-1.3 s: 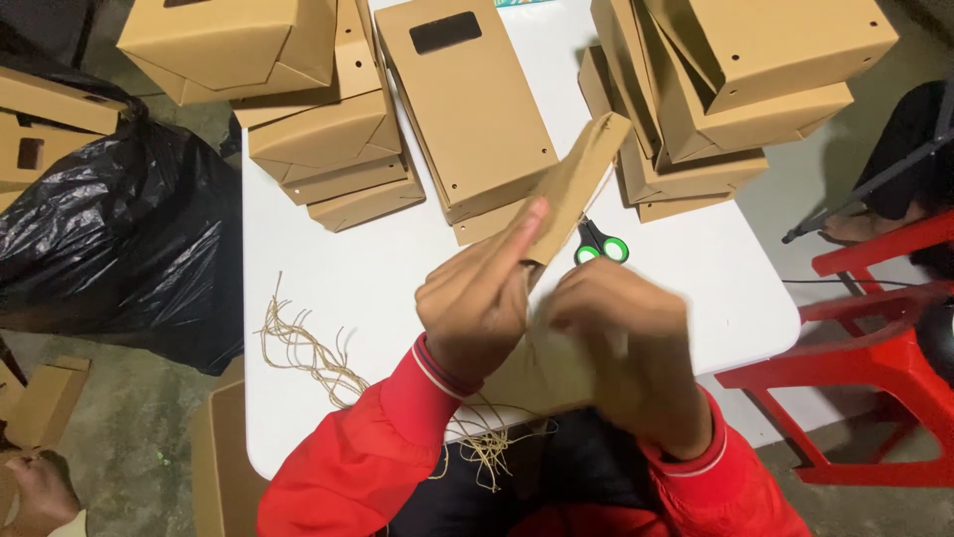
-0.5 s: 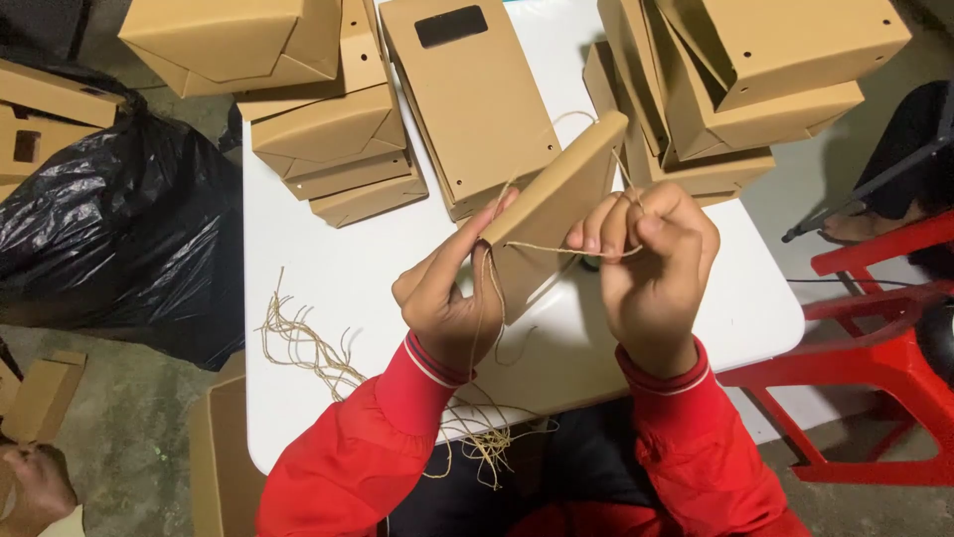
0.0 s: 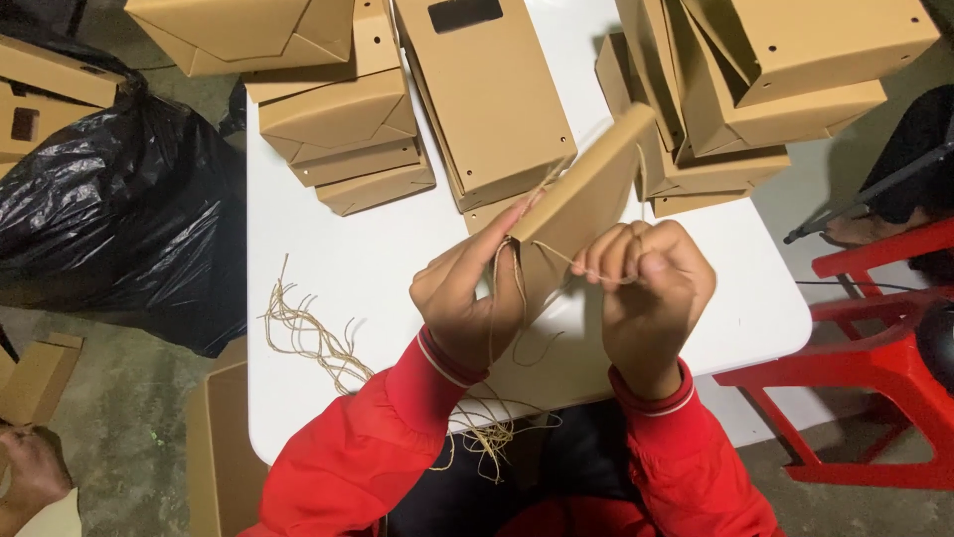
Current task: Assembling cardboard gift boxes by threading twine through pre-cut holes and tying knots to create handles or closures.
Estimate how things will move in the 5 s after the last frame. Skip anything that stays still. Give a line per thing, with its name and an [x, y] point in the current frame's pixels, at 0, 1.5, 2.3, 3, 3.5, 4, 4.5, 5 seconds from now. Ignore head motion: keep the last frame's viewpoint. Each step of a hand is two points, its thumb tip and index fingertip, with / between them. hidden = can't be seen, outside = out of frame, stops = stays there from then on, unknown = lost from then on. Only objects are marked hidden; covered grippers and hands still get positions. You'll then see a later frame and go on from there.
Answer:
brown cardboard gift box: [574, 201] [561, 176] [546, 198] stops
twine string: [563, 258] [533, 272] [506, 290] [518, 285] [526, 280] [524, 286] [534, 290] [534, 289]
left hand: [507, 229]/[519, 209] [504, 220]/[523, 189] [498, 210]/[509, 182] [508, 210]/[508, 182] [493, 206]/[510, 182] stops
right hand: [653, 265]/[630, 289] [544, 340]/[536, 362] [489, 398]/[453, 438] [509, 377]/[466, 363] [524, 370]/[509, 359] [517, 394]/[518, 410] [522, 384]/[528, 387] [536, 380]/[548, 388]

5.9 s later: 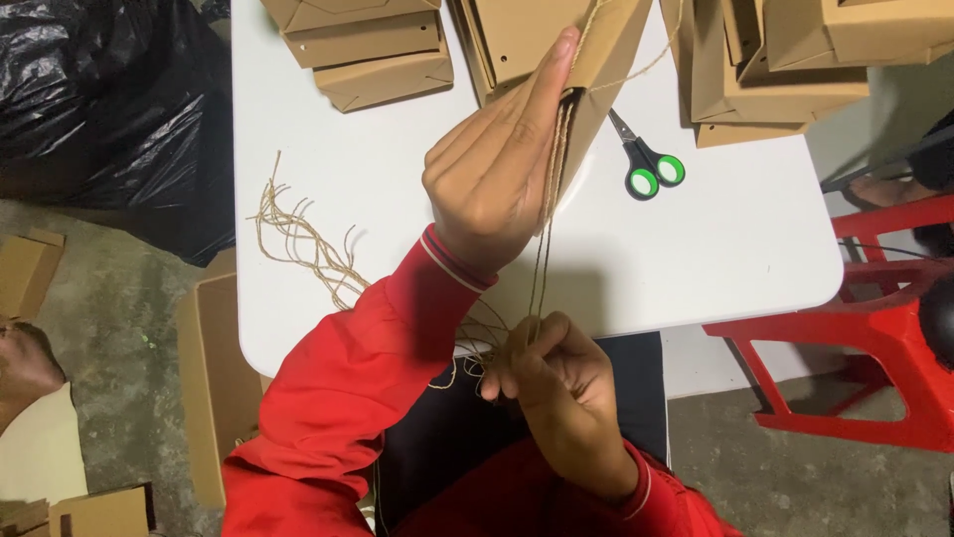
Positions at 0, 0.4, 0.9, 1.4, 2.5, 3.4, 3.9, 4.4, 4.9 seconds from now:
brown cardboard gift box: [599, 78] [600, 80] [639, 45] [666, 66] [637, 13] [618, 5] outside [624, 10] [603, 88]
twine string: [547, 216] [540, 230] [539, 256] [561, 296] hidden [669, 246] [597, 265] [669, 189] [746, 92]
left hand: [535, 100]/[561, 51] [533, 102]/[565, 56] [569, 114]/[596, 69] [643, 127]/[676, 98] [615, 92]/[665, 39] [555, 83]/[590, 3] [586, 77]/[632, 7] [598, 108]/[644, 36] [603, 35]/outside
right hand: [524, 355]/[536, 376] [509, 356]/[530, 387] [468, 431]/[507, 435] [461, 459]/[498, 473] unknown

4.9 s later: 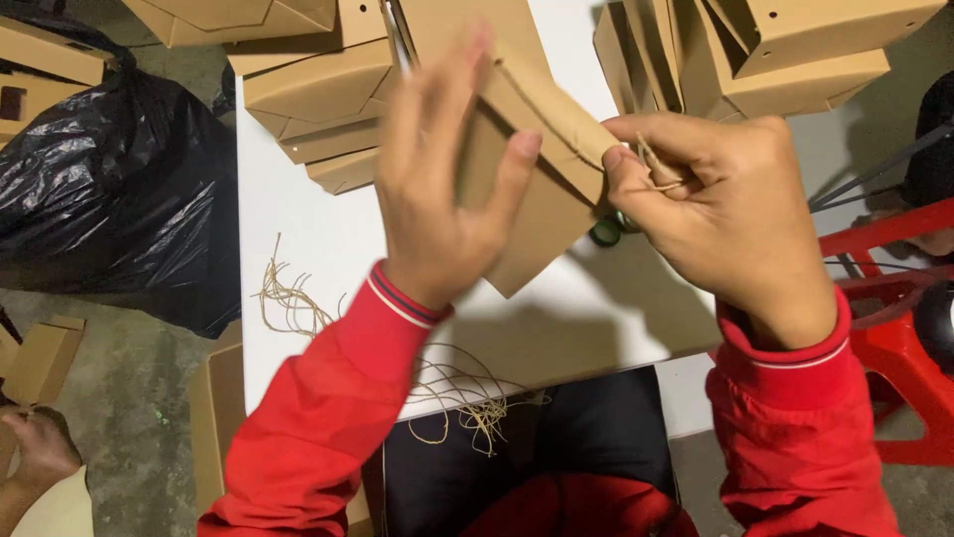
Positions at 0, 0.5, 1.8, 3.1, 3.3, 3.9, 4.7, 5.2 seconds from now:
brown cardboard gift box: [540, 172] [493, 205] [491, 219] [482, 220] [477, 226] [406, 165] [466, 256] [435, 232]
twine string: [653, 167] [629, 177] [620, 183] [642, 220] [625, 233] [619, 225] [588, 184] [563, 71]
left hand: [527, 138]/[485, 59] [476, 152]/[460, 103] [416, 150]/[457, 155] [392, 147]/[425, 141] [401, 138]/[432, 127] [559, 203]/[543, 217] [605, 87]/[603, 75] [567, 68]/[562, 67]
right hand: [612, 153]/[590, 149] [565, 175]/[570, 187] [645, 188]/[663, 181] [582, 192]/[670, 243] [566, 201]/[644, 252] [816, 259]/[703, 155] [650, 98]/[647, 52] [585, 93]/[629, 67]

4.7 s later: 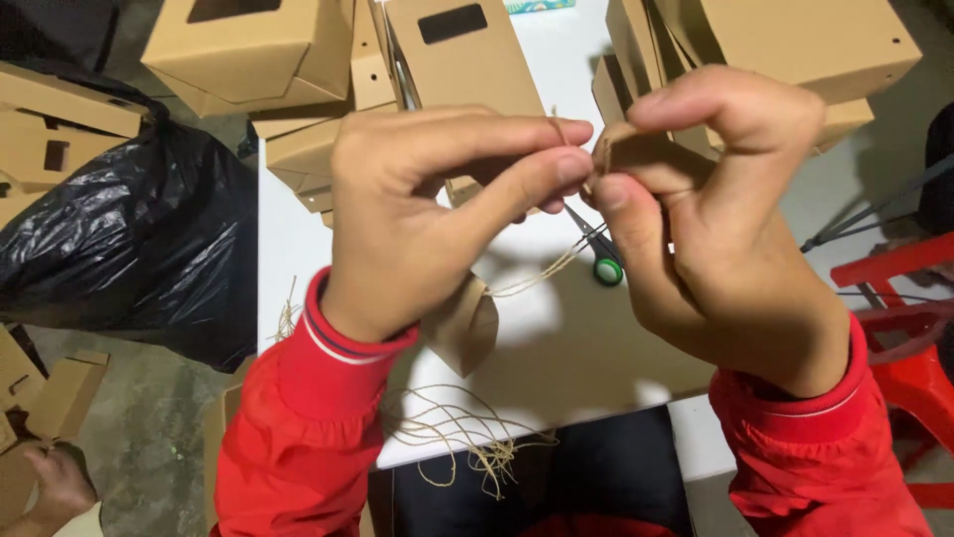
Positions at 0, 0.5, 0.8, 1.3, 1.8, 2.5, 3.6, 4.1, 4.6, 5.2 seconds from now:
brown cardboard gift box: [462, 313] [435, 290] [423, 284] [433, 249] [455, 227] [456, 236] [456, 254] [461, 253] stops
twine string: [574, 246] [549, 145] [526, 126] [493, 105] [480, 130] [492, 131] [498, 130] [490, 126] [499, 124] [507, 125]
left hand: [582, 166]/[581, 154] [550, 148]/[546, 145] [523, 131]/[521, 131] [476, 104]/[458, 116] [457, 141]/[457, 151] [459, 150]/[461, 168] [496, 125]/[476, 133] [505, 133]/[490, 99] [481, 90]/[495, 93] [486, 115]/[482, 131]
right hand: [629, 168]/[625, 127] [572, 160]/[609, 139] [533, 162]/[552, 107] [507, 80]/[520, 107] [498, 105]/[508, 123] [510, 112]/[517, 127] [498, 126]/[505, 135] [495, 137]/[510, 124] [508, 114]/[521, 127] [517, 115]/[521, 111]

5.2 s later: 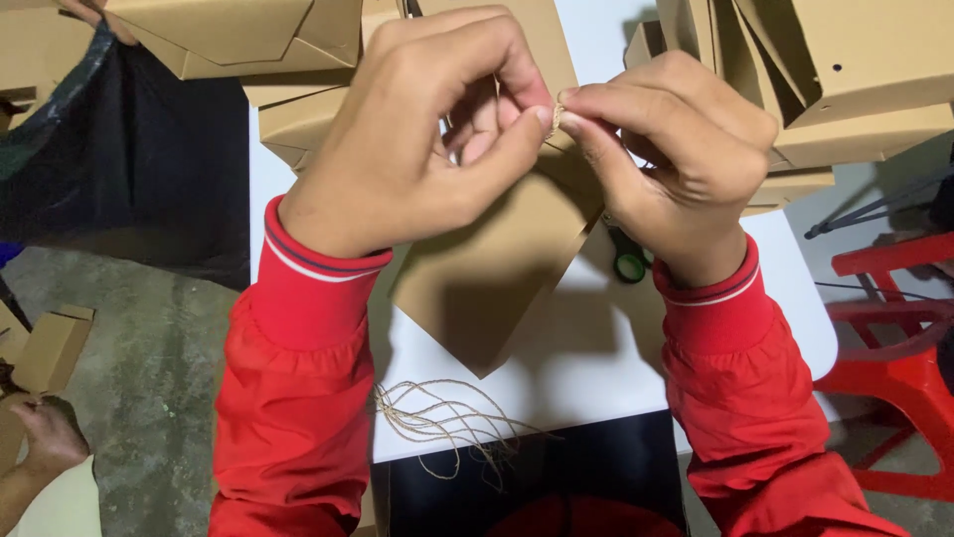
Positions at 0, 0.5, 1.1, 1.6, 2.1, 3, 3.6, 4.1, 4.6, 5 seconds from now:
brown cardboard gift box: [495, 265] [504, 261] [507, 263] [502, 253] [503, 249] [515, 247] [518, 258] [516, 260] [517, 261] [524, 260]
twine string: [558, 116] [549, 122] [535, 127] [546, 112] [547, 114] [550, 101] [569, 125] [560, 121] [564, 111] [624, 124]
left hand: [536, 105]/[530, 125] [522, 121]/[505, 145] [498, 128]/[484, 142] [580, 141]/[577, 106] [536, 112]/[495, 152] [532, 90]/[493, 104] [546, 108]/[529, 130] [544, 107]/[521, 118] [539, 90]/[519, 105] [523, 115]/[589, 80]
right hand: [566, 102]/[572, 98] [555, 114]/[576, 111] [570, 125]/[560, 110] [574, 108]/[571, 105] [575, 105]/[578, 102] [590, 100]/[589, 99] [532, 125]/[557, 77] [547, 107]/[555, 119] [559, 106]/[573, 92] [625, 107]/[620, 107]

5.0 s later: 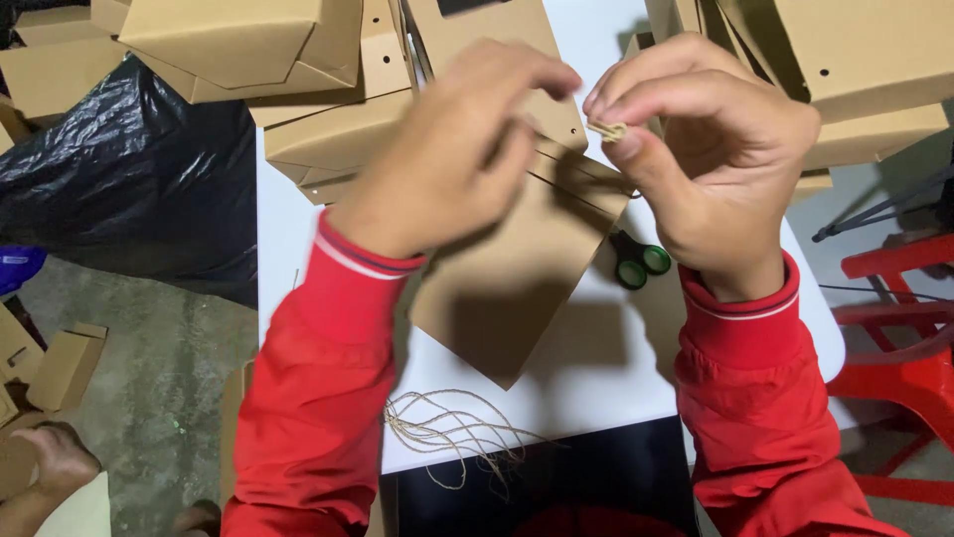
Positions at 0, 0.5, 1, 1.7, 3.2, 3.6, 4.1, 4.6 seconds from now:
brown cardboard gift box: [519, 268] [530, 298] [509, 288] [514, 257] [478, 255] [481, 265] [494, 248] [485, 246]
twine string: [611, 134] [658, 172] [686, 170] [739, 118] [610, 99] [645, 124] [642, 131] hidden
left hand: [515, 128]/[577, 93] [647, 259]/[628, 237] [615, 214]/[616, 209] [647, 199]/[573, 149] [485, 139]/[528, 97] [514, 123]/[509, 144] [511, 74]/[549, 125] outside/[456, 118]
right hand: [611, 118]/[607, 118] [648, 127]/[653, 121] [737, 100]/[735, 94] outside unknown

